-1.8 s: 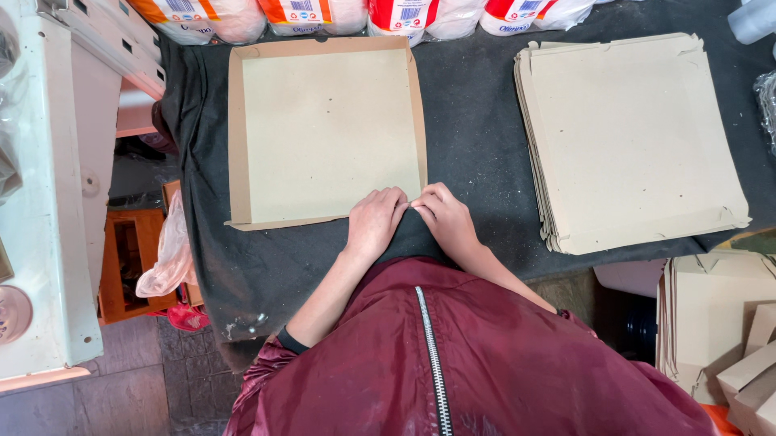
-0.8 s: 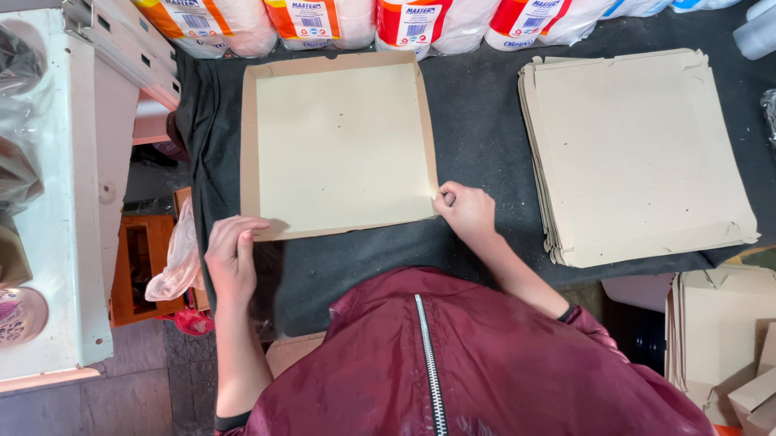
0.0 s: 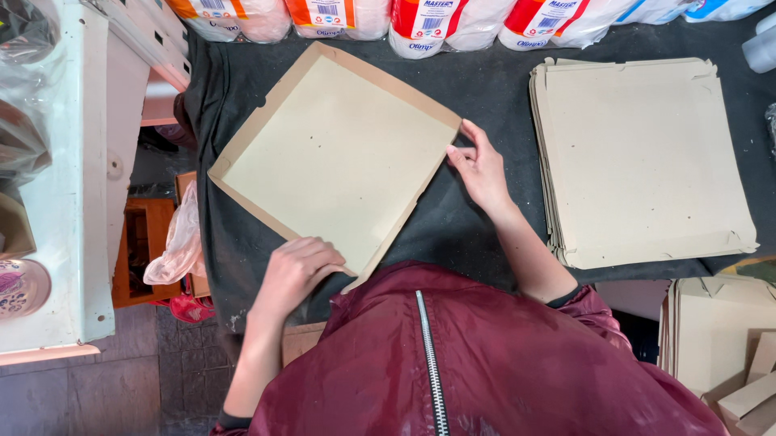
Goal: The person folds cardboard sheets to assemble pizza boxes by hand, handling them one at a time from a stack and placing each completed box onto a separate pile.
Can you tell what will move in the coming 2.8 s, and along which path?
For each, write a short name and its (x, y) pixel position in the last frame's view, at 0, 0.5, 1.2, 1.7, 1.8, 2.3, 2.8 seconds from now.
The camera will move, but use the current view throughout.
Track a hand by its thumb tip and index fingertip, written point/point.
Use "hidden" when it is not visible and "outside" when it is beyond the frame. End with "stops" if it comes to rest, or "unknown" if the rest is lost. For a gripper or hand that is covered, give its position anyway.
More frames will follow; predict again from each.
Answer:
brown cardboard pizza box tray: (336, 163) (341, 150) (342, 151) (341, 150) (341, 150) (341, 148) (364, 150)
left hand: (347, 265)/(343, 267) (425, 221)/(420, 223) (420, 221)/(414, 226) (420, 221)/(416, 225) (420, 222)/(417, 224) (418, 222)/(424, 222) (390, 202)/(383, 189)
right hand: (450, 149)/(461, 126) (454, 216)/(434, 196) (443, 220)/(447, 216) (432, 224)/(434, 221) (433, 224)/(433, 222) (441, 205)/(446, 191) (467, 194)/(471, 171)

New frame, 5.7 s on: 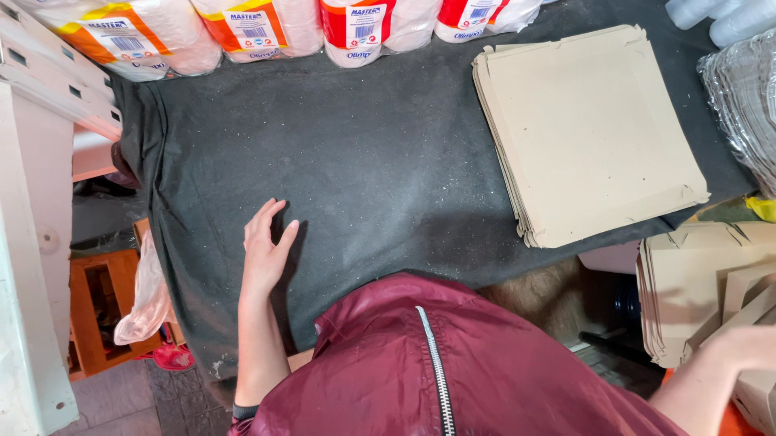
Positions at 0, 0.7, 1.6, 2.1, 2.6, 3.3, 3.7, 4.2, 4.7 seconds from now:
cardboard pizza box sheet: (590, 133) (591, 130) (609, 123) (706, 112) (730, 181) (418, 154) (349, 175) (339, 172) (339, 170)
left hand: (294, 225)/(285, 204) (298, 230)/(288, 207) (298, 232)/(290, 209) (348, 231)/(346, 202) (354, 226)/(354, 198) (351, 212)/(329, 178) (266, 237)/(253, 211) (270, 240)/(242, 206) (375, 270)/(379, 236)
right hand: (775, 322)/(763, 310) (502, 181)/(518, 162) (561, 156)/(555, 163) (706, 151)/(690, 155) (717, 127)/(714, 126) (358, 195)/(345, 188) (442, 187)/(441, 169) (432, 202)/(433, 177) (440, 191)/(442, 168)

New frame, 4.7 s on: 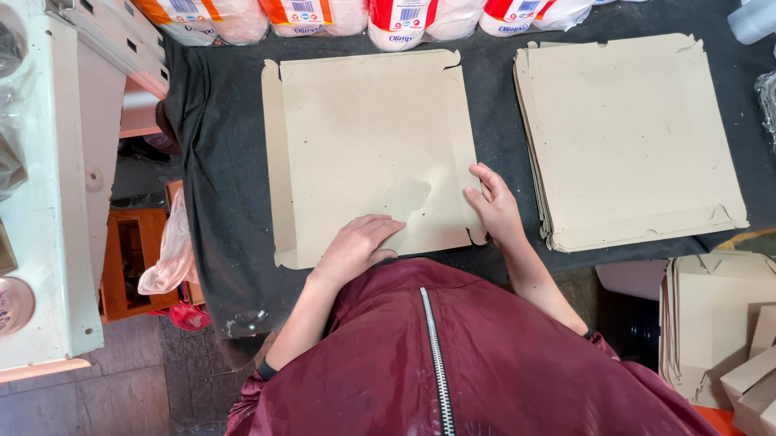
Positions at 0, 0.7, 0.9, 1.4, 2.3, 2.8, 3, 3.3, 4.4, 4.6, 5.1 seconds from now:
left hand: (394, 259)/(402, 226) (404, 236)/(407, 227) (405, 228)/(405, 229) (403, 221)/(397, 224) (431, 220)/(423, 221) (441, 212)/(427, 212) (439, 211)/(428, 212) (443, 221)/(439, 220) stops
right hand: (468, 188)/(473, 166) (475, 186)/(475, 166) (482, 188)/(478, 172) (454, 225)/(455, 207) (466, 218)/(468, 215) (459, 231)/(469, 197) (468, 216)/(476, 205) (463, 222)/(464, 216) (450, 221)/(453, 216) stops

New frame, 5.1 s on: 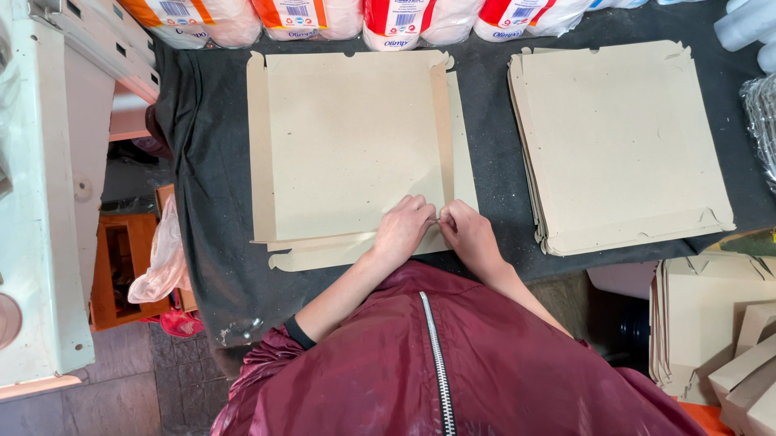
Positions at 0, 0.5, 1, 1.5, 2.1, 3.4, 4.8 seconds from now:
cardboard pizza box sheet: (354, 147) (353, 145) (353, 144) (351, 143) (384, 144) (337, 138) (337, 138)
left hand: (435, 220)/(428, 221) (434, 220)/(428, 222) (430, 223)/(425, 224) (383, 230)/(378, 230) (262, 226)/(258, 210) (373, 220)/(376, 220) (426, 223)/(420, 224)
right hand: (441, 221)/(448, 224) (438, 223)/(452, 229) (443, 224)/(461, 229) (436, 224)/(436, 223) (522, 192)/(519, 194) (428, 174)/(424, 144) (447, 224)/(444, 222)

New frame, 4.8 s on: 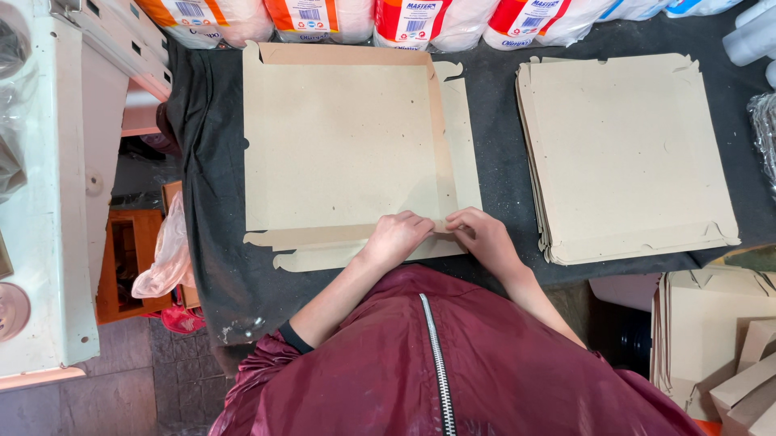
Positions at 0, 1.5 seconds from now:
right hand: (452, 231)/(449, 230) (437, 219)/(436, 218)

